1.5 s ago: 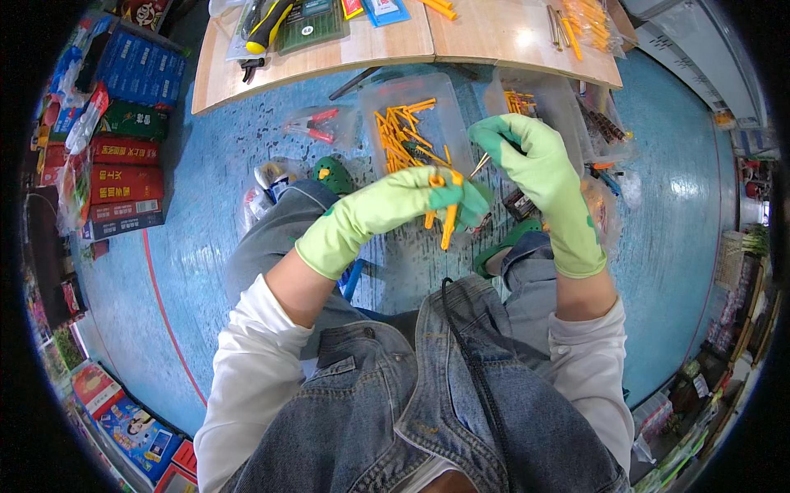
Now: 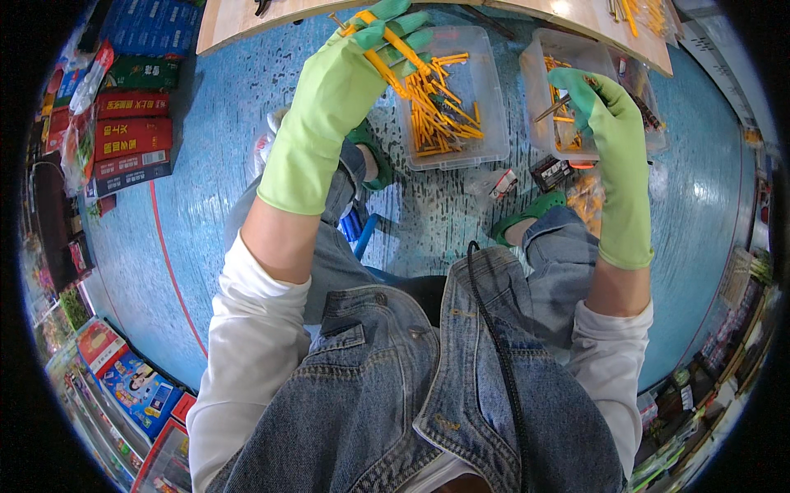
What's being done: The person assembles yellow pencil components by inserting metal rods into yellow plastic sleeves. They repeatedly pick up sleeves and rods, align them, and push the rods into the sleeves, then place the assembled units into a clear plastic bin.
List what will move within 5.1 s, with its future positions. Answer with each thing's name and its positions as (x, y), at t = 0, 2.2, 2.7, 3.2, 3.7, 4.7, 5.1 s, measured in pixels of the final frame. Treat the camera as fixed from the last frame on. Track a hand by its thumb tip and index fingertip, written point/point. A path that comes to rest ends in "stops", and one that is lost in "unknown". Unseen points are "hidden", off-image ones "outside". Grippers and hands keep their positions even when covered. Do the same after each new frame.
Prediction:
yellow plastic sleeve: (395, 41) (447, 134) (460, 163) (537, 94) (500, 99) outside hidden
yellow plastic sleeve: (379, 67) hidden hidden hidden (431, 112) hidden hidden
left hand: (374, 26)/(404, 6) (471, 113)/(493, 111) (480, 169)/(489, 169) (481, 118)/(499, 118) (458, 89)/(465, 106) (398, 56)/(423, 53) (378, 50)/(409, 44)
right hand: (571, 83)/(562, 77) (557, 81)/(541, 71) (492, 120)/(483, 124) (598, 70)/(583, 70) (546, 83)/(540, 75) outside outside

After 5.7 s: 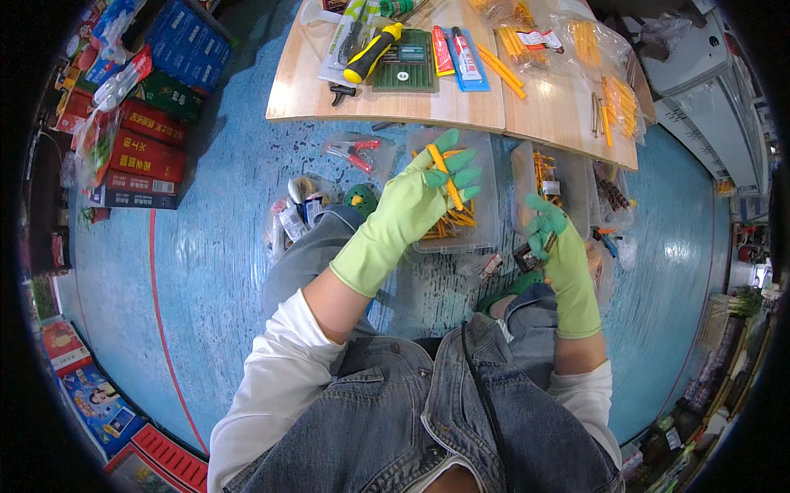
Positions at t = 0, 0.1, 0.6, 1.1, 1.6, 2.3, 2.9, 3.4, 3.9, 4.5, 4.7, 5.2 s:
yellow plastic sleeve: (446, 176) (444, 175) (464, 210) (461, 227) (652, 106) hidden hidden hidden hidden hidden hidden hidden
bunch of metal screws: (549, 242) (544, 245) (578, 223) (612, 199) (643, 175) (483, 225) (481, 283) hidden hidden hidden hidden hidden
bunch of yellow plastic sleeves: hidden hidden hidden hidden hidden hidden hidden hidden hidden hidden (432, 223) (404, 220)
left hand: (444, 174)/(457, 141) (446, 175)/(458, 142) (467, 203)/(479, 187) (458, 208)/(468, 210) (460, 196)/(469, 190) (485, 233)/(495, 241) (466, 291)/(471, 281) (434, 343)/(447, 331) (425, 307)/(439, 293) (417, 274)/(427, 260) (414, 243)/(418, 215) (408, 217)/(418, 218)
right hand: (553, 204)/(531, 201) (550, 206)/(529, 202) (518, 214)/(503, 213) (470, 241)/(459, 242) (637, 138)/(615, 134) (537, 206)/(516, 189) (498, 269)/(489, 267) (458, 214)/(455, 214) (439, 200)/(443, 199) (450, 191)/(451, 190) (444, 219)/(437, 212) (423, 195)/(432, 193)

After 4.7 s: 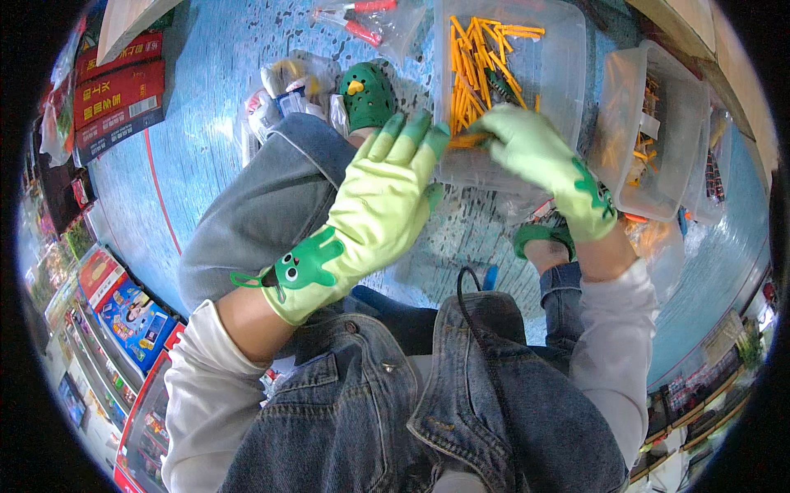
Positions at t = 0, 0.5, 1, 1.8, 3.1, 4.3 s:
bunch of yellow plastic sleeves: (467, 141) (408, 147) (429, 181) (391, 184) (420, 202) (452, 238)
left hand: (423, 188)/(437, 139) (415, 144)/(438, 142) (440, 184)/(453, 169) (422, 147)/(451, 146) (458, 205)/(472, 209) (479, 261)/(499, 258)
right hand: (488, 139)/(479, 122) (466, 81)/(480, 79) (462, 76)/(480, 76) (454, 208)/(452, 191) (501, 91)/(508, 85) (504, 92)/(502, 72)

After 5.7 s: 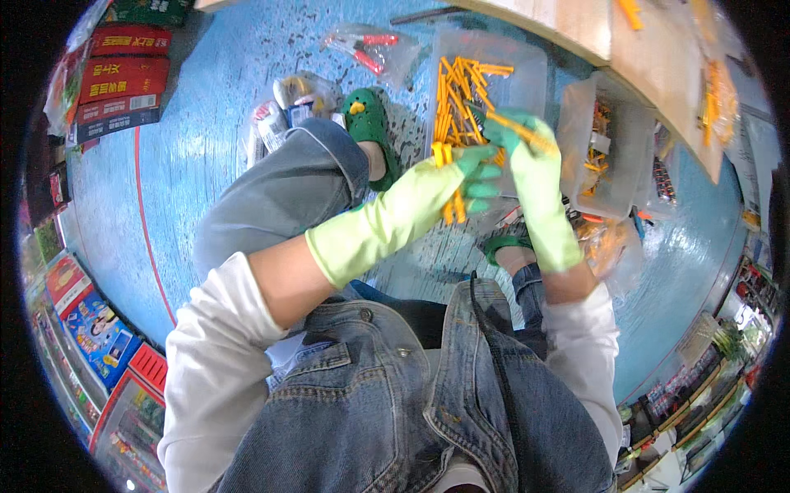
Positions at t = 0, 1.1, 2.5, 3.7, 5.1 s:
bunch of yellow plastic sleeves: (448, 182) (520, 218) (520, 189) (486, 183) (420, 142)
left hand: (475, 161)/(494, 158) (556, 223)/(556, 247) (542, 213)/(531, 222) (511, 143)/(539, 151) (443, 116)/(471, 112)
right hand: (503, 137)/(497, 121) (616, 188)/(600, 179) (605, 182)/(581, 207) (492, 238)/(559, 142) unknown

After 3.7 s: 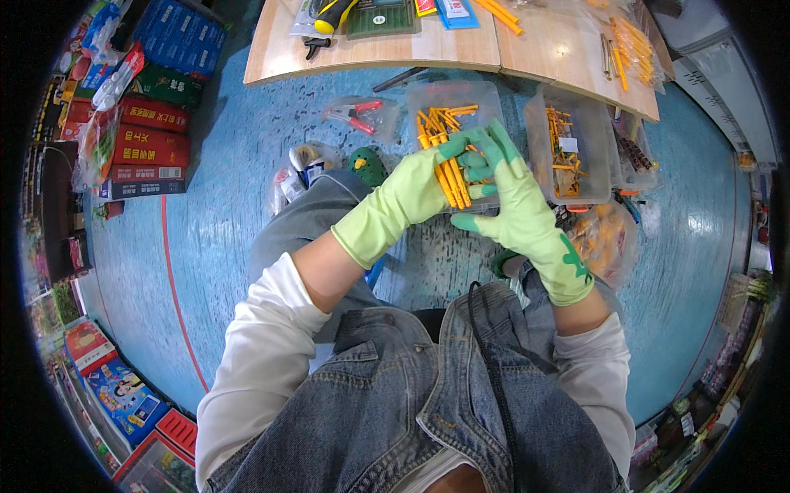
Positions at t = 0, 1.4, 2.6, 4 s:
bunch of yellow plastic sleeves: (449, 174) (405, 166) (421, 170) (386, 130)
left hand: (455, 141)/(480, 143) (416, 143)/(438, 139) (435, 155)/(454, 143) (412, 121)/(432, 116)
right hand: (467, 214)/(484, 129) outside outside (441, 100)/(403, 94)

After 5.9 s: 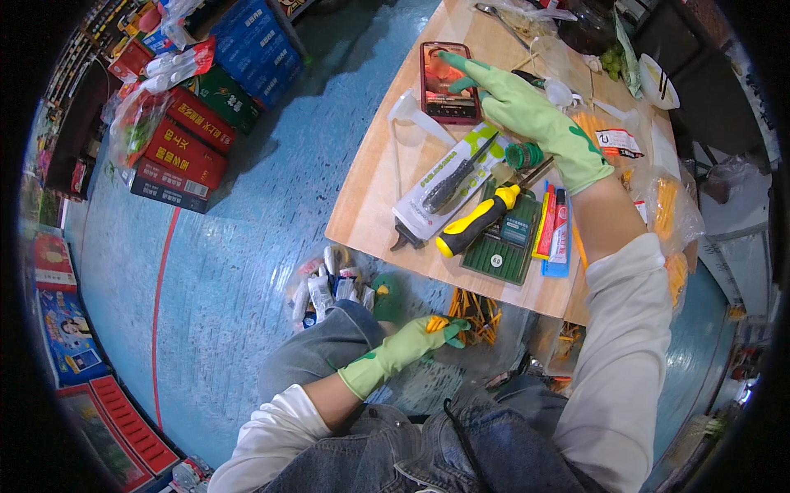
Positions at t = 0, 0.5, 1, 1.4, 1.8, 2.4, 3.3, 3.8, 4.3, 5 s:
bunch of yellow plastic sleeves: (437, 324) (452, 336) (468, 371) (535, 435) (578, 375) (559, 360) (556, 368) (573, 371) (594, 368) (576, 380)
white plastic funnel: (410, 111) (410, 111) (410, 111) (410, 111) (397, 107) (422, 35) (521, 120) stops
left hand: (455, 330)/(464, 327) (469, 345)/(480, 338) (493, 375)/(513, 352) (548, 459)/(564, 435) (399, 81)/(379, 62) (402, 15)/(400, 28) (412, 97)/(393, 68) (552, 297)/(563, 277) (548, 332)/(580, 316) (564, 385)/(572, 309)
right hand: (489, 98)/(455, 59) (523, 66)/(504, 8) (544, 369)/(549, 342) (501, 439)/(495, 428) (568, 378)/(557, 378) (548, 363)/(541, 363) (545, 373)/(535, 372) (568, 365)/(553, 367) (596, 361)/(585, 342) (572, 374)/(564, 361)

